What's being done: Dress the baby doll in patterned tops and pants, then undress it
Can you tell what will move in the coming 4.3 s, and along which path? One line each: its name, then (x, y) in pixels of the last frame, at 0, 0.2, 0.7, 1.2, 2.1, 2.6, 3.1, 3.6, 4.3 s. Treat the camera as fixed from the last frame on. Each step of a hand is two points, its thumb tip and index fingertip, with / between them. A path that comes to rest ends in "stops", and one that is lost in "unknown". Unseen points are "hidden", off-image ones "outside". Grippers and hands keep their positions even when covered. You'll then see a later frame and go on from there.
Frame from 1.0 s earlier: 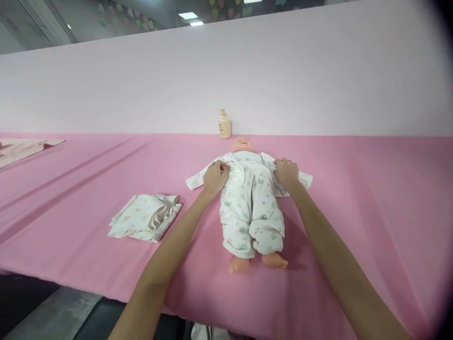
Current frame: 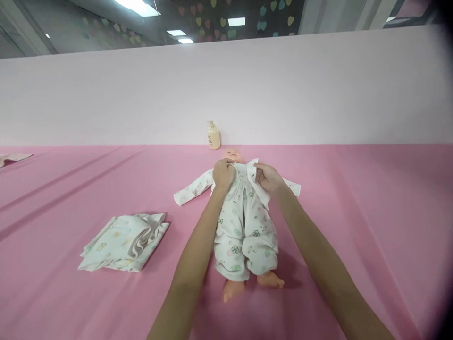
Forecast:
left hand: (229, 166)/(235, 162) (231, 167)/(234, 167) (230, 163)/(231, 163) (235, 161)/(232, 163) (235, 164)/(237, 163) (234, 164)/(237, 162) (233, 164)/(234, 156) (233, 167)/(237, 157) (235, 168)/(236, 173)

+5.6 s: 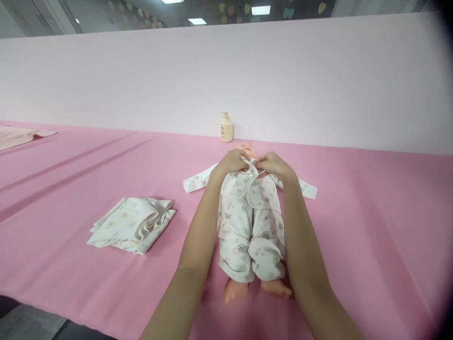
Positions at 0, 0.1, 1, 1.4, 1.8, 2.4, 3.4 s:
left hand: (247, 168)/(251, 162) (247, 167)/(251, 162) (248, 170)/(252, 166) (244, 181)/(244, 181) (250, 180)/(253, 178) (250, 177)/(249, 169) (246, 174)/(250, 166)
right hand: (256, 170)/(253, 170) (256, 170)/(252, 169) (259, 161)/(260, 163) (251, 179)/(257, 180) (261, 178)/(256, 175) (256, 175)/(255, 175) (256, 176)/(251, 164)

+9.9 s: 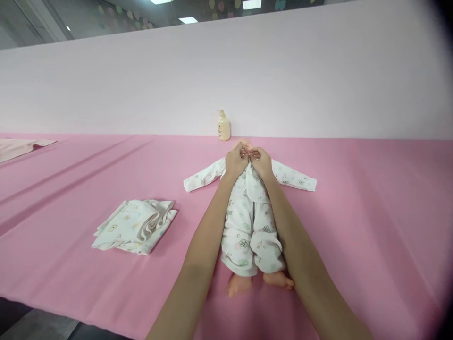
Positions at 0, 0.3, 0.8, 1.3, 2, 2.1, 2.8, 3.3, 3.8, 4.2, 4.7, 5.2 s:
left hand: (246, 156)/(248, 153) (245, 155)/(247, 156) (244, 155)/(249, 156) (246, 151)/(249, 146) (244, 165)/(251, 149) (244, 164)/(251, 149) (248, 156)/(255, 146) (249, 169)/(254, 161) (245, 175)/(254, 164) (243, 172)/(252, 162) stops
right hand: (251, 157)/(248, 153) (251, 157)/(248, 152) (251, 156)/(251, 151) (253, 155)/(251, 150) (254, 163)/(249, 159) (254, 163)/(249, 159) (257, 157)/(253, 146) (256, 171)/(258, 172) (253, 178)/(254, 177) (253, 177)/(254, 177) stops

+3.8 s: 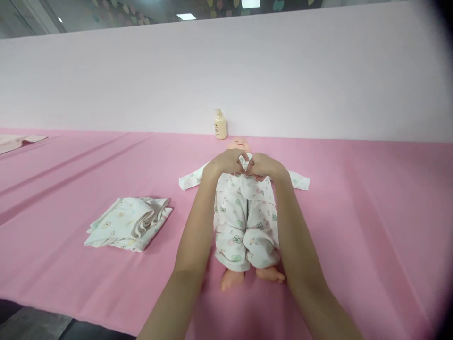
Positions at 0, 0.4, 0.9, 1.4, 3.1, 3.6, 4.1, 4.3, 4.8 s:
white patterned baby pants: (246, 222) (246, 222) (246, 222) (246, 222) (246, 222) (248, 225) (248, 229) (248, 234) (248, 242)
left hand: (240, 173)/(249, 163) (238, 170)/(247, 161) (239, 169)/(247, 162) (237, 168)/(247, 163) (239, 173)/(242, 170) (246, 175)/(244, 167) (238, 201)/(235, 196) (232, 211)/(229, 208) (233, 217)/(232, 217)
right hand: (248, 176)/(249, 176) (248, 176)/(249, 175) (245, 175)/(250, 173) (245, 174)/(247, 173) (242, 162)/(236, 162) (244, 169)/(243, 162) (253, 199)/(253, 192) (256, 208)/(255, 201) (258, 213)/(261, 203)

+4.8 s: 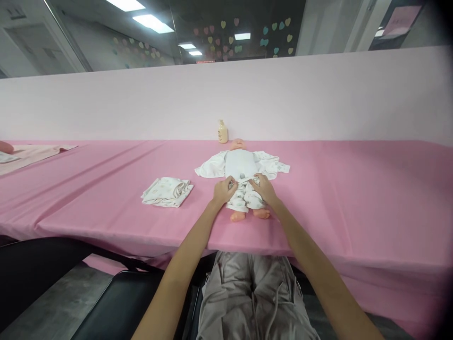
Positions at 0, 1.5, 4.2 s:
white patterned baby pants: (246, 195) (246, 198) (254, 315)
left hand: (236, 183)/(235, 185) (246, 203)/(239, 188) (206, 313)/(182, 318)
right hand: (251, 181)/(254, 177) (246, 202)/(254, 189) (315, 323)/(333, 328)

